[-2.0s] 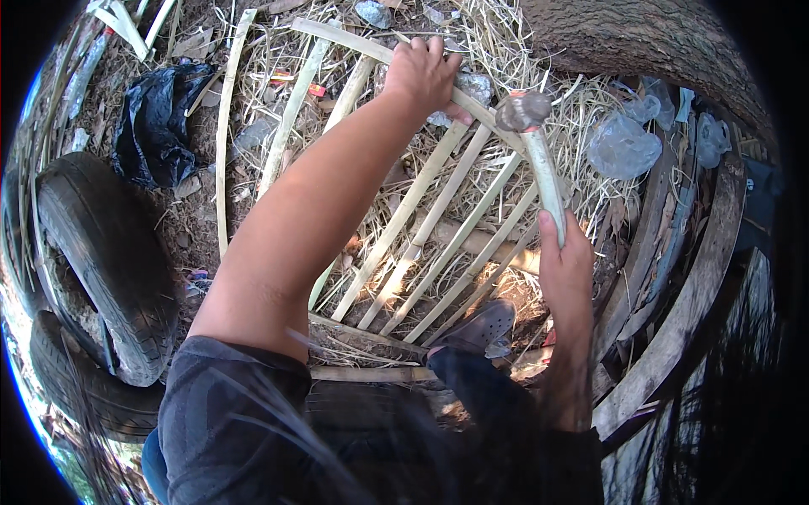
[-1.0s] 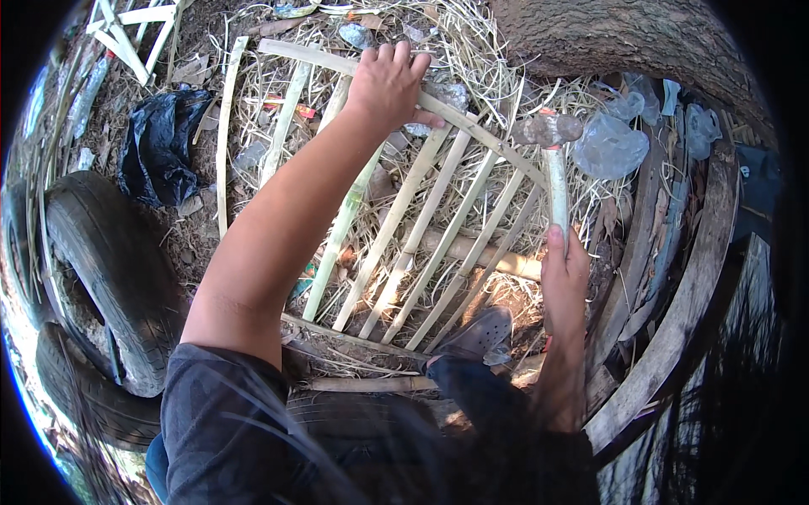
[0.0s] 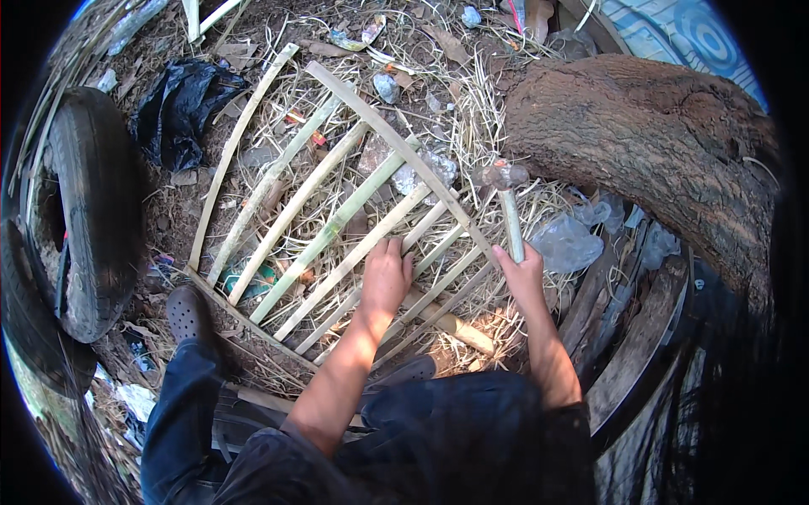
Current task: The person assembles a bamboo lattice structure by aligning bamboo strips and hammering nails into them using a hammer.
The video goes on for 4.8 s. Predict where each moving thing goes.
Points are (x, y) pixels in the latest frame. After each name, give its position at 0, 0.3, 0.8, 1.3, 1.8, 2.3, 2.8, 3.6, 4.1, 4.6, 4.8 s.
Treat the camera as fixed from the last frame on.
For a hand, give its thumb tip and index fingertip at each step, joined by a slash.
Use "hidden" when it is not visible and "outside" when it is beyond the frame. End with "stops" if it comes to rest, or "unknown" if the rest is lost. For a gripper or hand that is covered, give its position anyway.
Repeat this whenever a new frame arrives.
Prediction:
hammer with bamboo handle: (509, 208) (492, 200) (480, 189) (485, 188) (501, 214) (510, 216) (493, 195) (461, 185) stops
bamboo slat lattice frame: (348, 240) (345, 243) (337, 240) (338, 245) (335, 249) (338, 256) (337, 248) (343, 247) (332, 247) stops
left hand: (407, 258)/(398, 242) (406, 247)/(397, 253) (400, 238)/(391, 248) (401, 236)/(394, 248) (404, 236)/(397, 247) (404, 237)/(399, 247) (408, 247)/(392, 247) (435, 218)/(416, 160) (387, 196)/(391, 171) (424, 203)/(408, 233) (432, 206)/(402, 225)
right hand: (495, 250)/(500, 249) (479, 244)/(484, 238) (473, 232)/(479, 232) (474, 232)/(481, 229) (493, 250)/(503, 249) (504, 258)/(521, 261) (486, 239)/(495, 236) (459, 232)/(467, 226) stops

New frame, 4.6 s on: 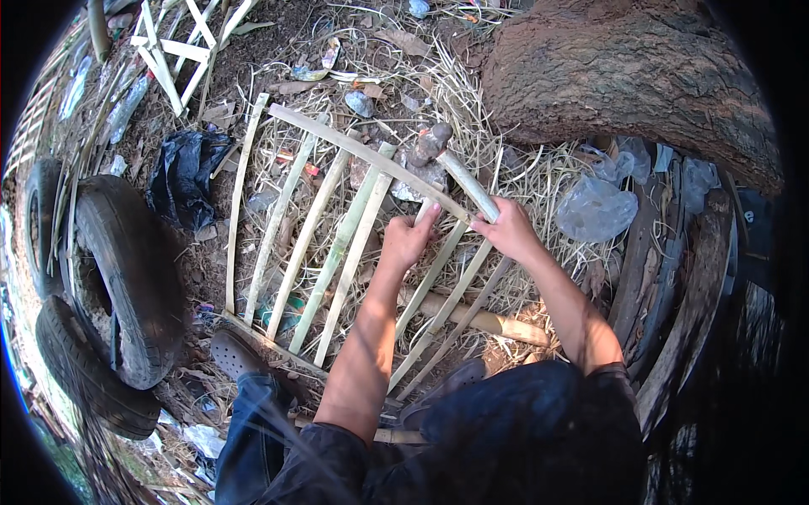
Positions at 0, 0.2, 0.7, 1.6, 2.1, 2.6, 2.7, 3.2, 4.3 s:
hammer with bamboo handle: (464, 177) (467, 174) (461, 173) (478, 170) (496, 206) (502, 215) (513, 207) (494, 208) (506, 214)
left hand: (431, 204)/(426, 238) (440, 205)/(419, 231) (446, 203)/(414, 231) (451, 201)/(426, 234) (455, 200)/(430, 231) stops
right hand: (474, 224)/(480, 213) (474, 224)/(483, 215) (473, 223)/(482, 216) (486, 215)/(494, 206) (507, 239)/(516, 236) (517, 247)/(534, 243) (521, 245)/(536, 243) (511, 241)/(526, 237) (512, 250)/(524, 244)

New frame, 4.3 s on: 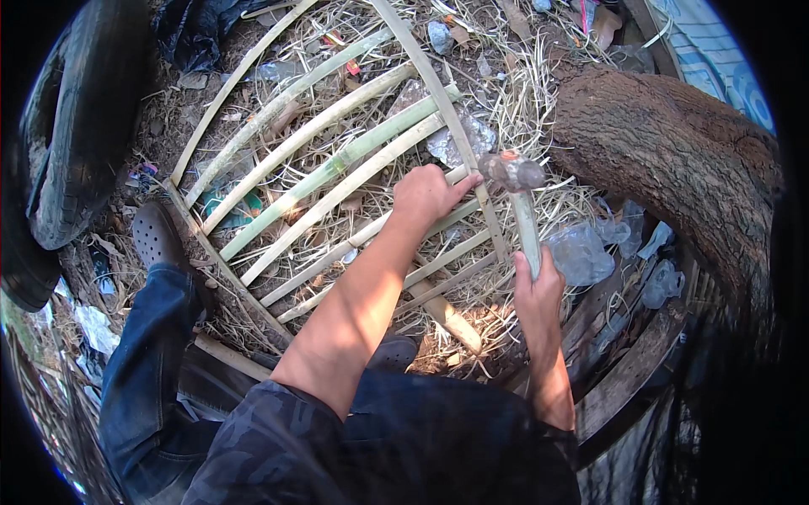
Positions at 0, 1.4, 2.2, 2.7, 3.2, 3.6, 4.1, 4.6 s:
hammer with bamboo handle: (523, 215) (532, 216) (507, 211) (519, 214) (534, 221) (529, 213) (545, 220) (525, 222)

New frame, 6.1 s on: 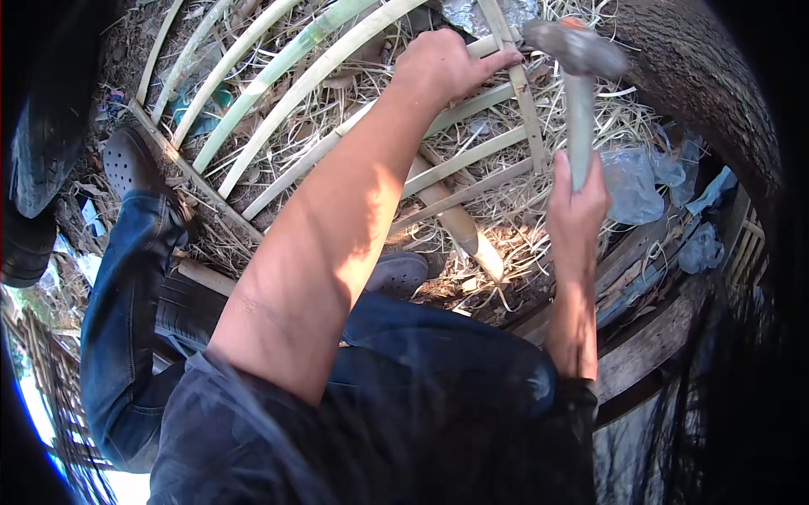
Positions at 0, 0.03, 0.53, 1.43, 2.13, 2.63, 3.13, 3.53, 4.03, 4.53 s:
hammer with bamboo handle: (578, 101) (557, 96) (550, 101) (617, 139) (587, 118) (597, 126) (613, 123) (563, 99) (527, 103) (555, 99)
left hand: (515, 67)/(448, 74) (515, 71)/(448, 77) (518, 73)/(447, 80) (519, 87)/(445, 89) stops
right hand: (555, 152)/(561, 154) (553, 154)/(560, 155) (548, 157)/(555, 160) (563, 170)/(569, 169) (555, 160)/(559, 159) (557, 154)/(560, 159) (567, 148)/(568, 153) (555, 146)/(558, 152) (529, 162)/(542, 162) (550, 151)/(561, 153)

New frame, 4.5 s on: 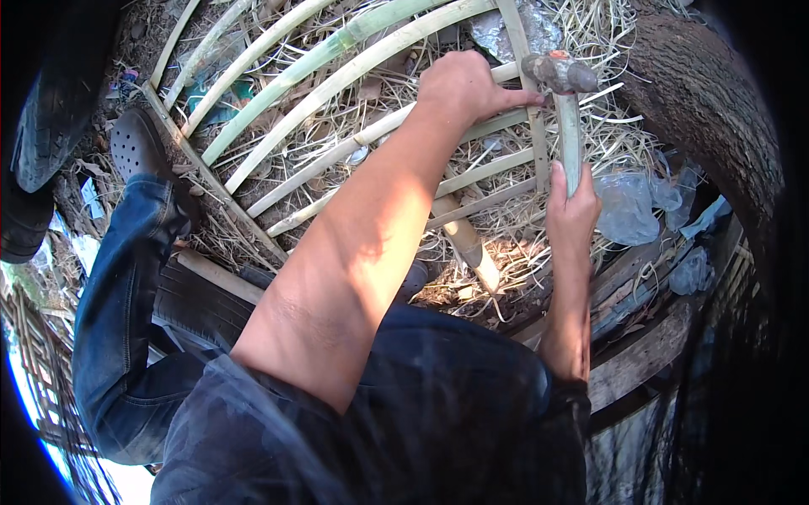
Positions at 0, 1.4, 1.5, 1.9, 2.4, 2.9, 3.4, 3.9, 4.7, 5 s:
hammer with bamboo handle: (566, 120) (612, 369) (623, 397) outside hidden hidden (109, 254) (129, 253) (122, 273) (125, 274)
bamboo slat lattice frame: (344, 76) (326, 108) stops
left hand: (537, 108)/(463, 97) (427, 142)/(429, 48) (321, 159)/outside unknown
right hand: (557, 168)/(567, 172) (571, 404)/(567, 398) (572, 434)/(572, 423) outside/(381, 485) (66, 365)/(52, 335) (72, 360)/(86, 286) (131, 343)/(121, 323) (130, 342)/(138, 296) (133, 350)/(149, 298) (134, 355)/(151, 298)

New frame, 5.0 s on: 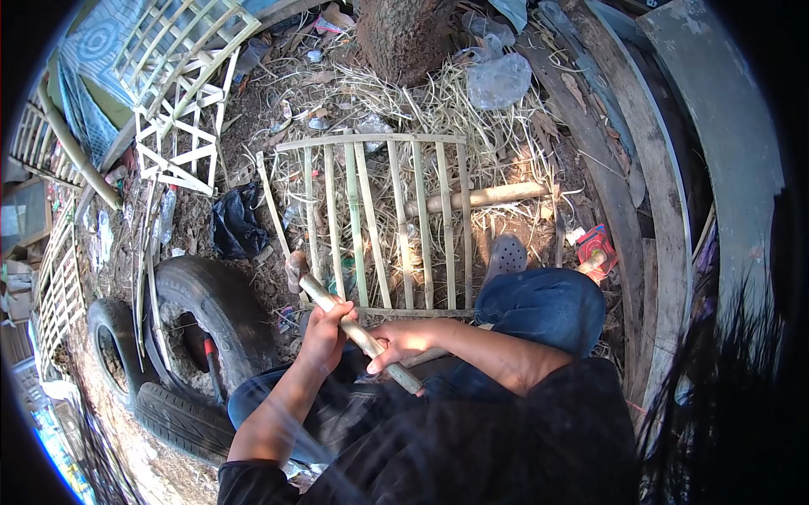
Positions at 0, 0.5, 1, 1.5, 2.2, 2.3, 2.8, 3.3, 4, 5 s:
hammer with bamboo handle: (344, 318) (345, 320) (349, 320) (335, 326) (243, 341) (233, 343) (194, 316) (195, 319) (202, 382) (201, 403)
left hand: (348, 302)/(344, 304) (350, 303)/(344, 305) (354, 303)/(348, 304) (335, 293)/(331, 300) (233, 295)/(237, 292) (223, 308)/(227, 298) (199, 324)/(199, 307) (199, 325)/(199, 307) (194, 365)/(191, 343) (194, 389)/(187, 362)
right hand: (371, 374)/(373, 355) (372, 376)/(373, 355) (378, 376)/(372, 358) (365, 349)/(368, 353) (391, 288)/(402, 288) (384, 269)/(394, 267) (358, 146)/(353, 126) (372, 134)/(354, 130) (413, 149)/(383, 137) (410, 144)/(401, 127)

